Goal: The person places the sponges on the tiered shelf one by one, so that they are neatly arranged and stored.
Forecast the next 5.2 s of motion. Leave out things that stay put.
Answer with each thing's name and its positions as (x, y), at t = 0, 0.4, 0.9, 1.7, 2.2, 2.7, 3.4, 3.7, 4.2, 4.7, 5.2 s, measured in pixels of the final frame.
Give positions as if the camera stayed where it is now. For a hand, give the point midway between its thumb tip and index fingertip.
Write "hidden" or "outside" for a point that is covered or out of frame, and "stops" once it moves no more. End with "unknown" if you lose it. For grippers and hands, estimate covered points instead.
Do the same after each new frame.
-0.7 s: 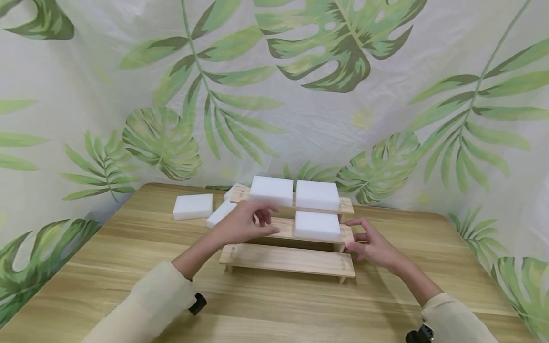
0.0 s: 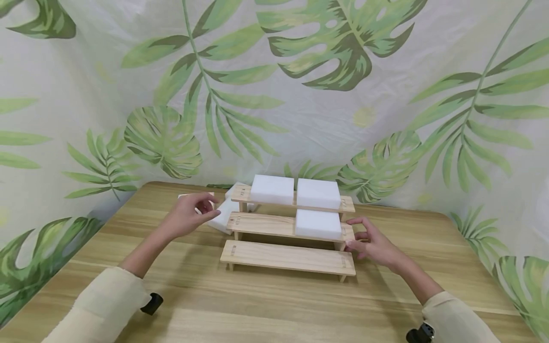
white sponge: (196, 203) (196, 203) (191, 207) (187, 216) (182, 211) (183, 204) (192, 204) (195, 207) (201, 213) (211, 216) (223, 221)
left hand: (210, 208) (191, 205) (177, 214) (169, 219) (167, 213) (167, 207) (174, 208) (176, 210) (183, 215) (192, 219) (205, 222)

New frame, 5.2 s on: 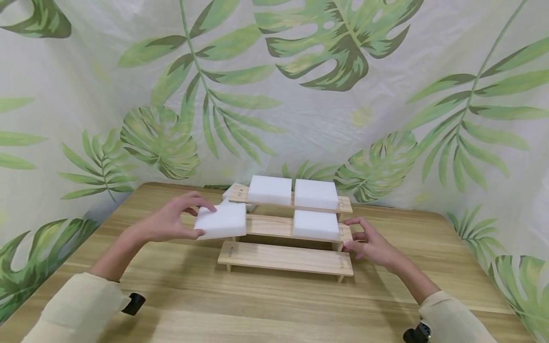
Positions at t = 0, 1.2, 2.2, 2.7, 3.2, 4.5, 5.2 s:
white sponge: (220, 221) (256, 227) (264, 226) (265, 222) stops
left hand: (203, 222) (235, 228) (242, 227) (242, 224) (243, 222) (243, 219) (215, 211)

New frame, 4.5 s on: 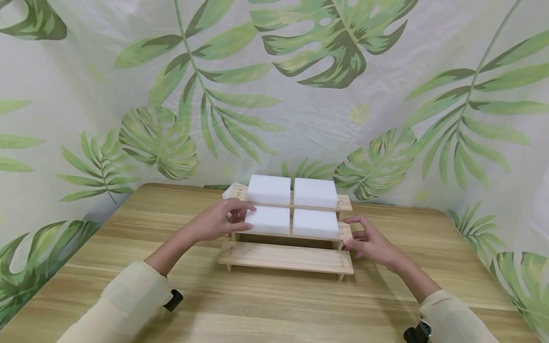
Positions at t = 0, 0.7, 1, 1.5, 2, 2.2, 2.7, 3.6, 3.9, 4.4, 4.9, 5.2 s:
white sponge: (220, 219) (220, 219) (220, 219) (218, 217) (210, 221) (209, 221) (204, 222) (194, 215) (195, 216) (211, 223) (234, 233) (245, 237)
left hand: (242, 219) (214, 211) (211, 216) (208, 221) (199, 221) (197, 225) (189, 226) (173, 218) (173, 218) (190, 225) (211, 233) (221, 237)

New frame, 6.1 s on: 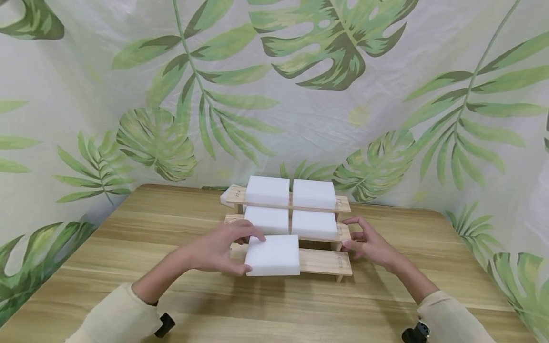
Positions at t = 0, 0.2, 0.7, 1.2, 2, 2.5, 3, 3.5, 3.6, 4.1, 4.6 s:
white sponge: (273, 255) (279, 257) (295, 262) (306, 263) (309, 264) (311, 258) stops
left hand: (249, 254) (255, 257) (269, 262) (279, 265) (281, 266) (283, 260) (286, 257) stops

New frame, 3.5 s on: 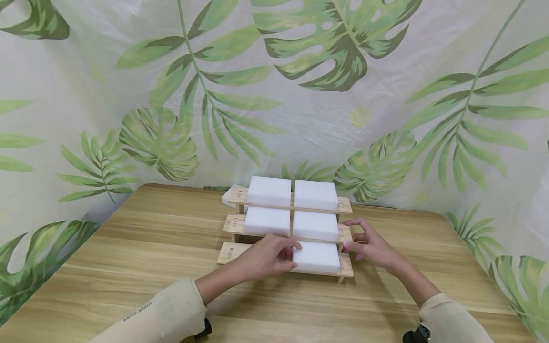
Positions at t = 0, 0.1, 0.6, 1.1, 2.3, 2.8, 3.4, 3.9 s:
left hand: (287, 257) (288, 257) (288, 257) (287, 256) (217, 204) (218, 203) (225, 200) (221, 207)

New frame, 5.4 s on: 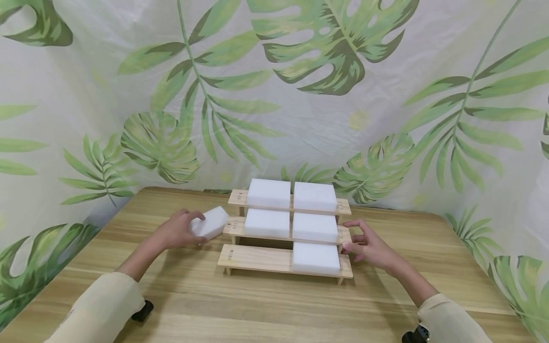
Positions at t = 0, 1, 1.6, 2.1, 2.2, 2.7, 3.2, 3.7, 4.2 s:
white sponge: (209, 223) (204, 218) (200, 214) (201, 214) (202, 214) (207, 219) (214, 224) (230, 235) (246, 245)
left hand: (197, 229) (189, 223) (182, 217) (181, 218) (181, 218) (185, 222) (194, 227) (209, 236) (224, 247)

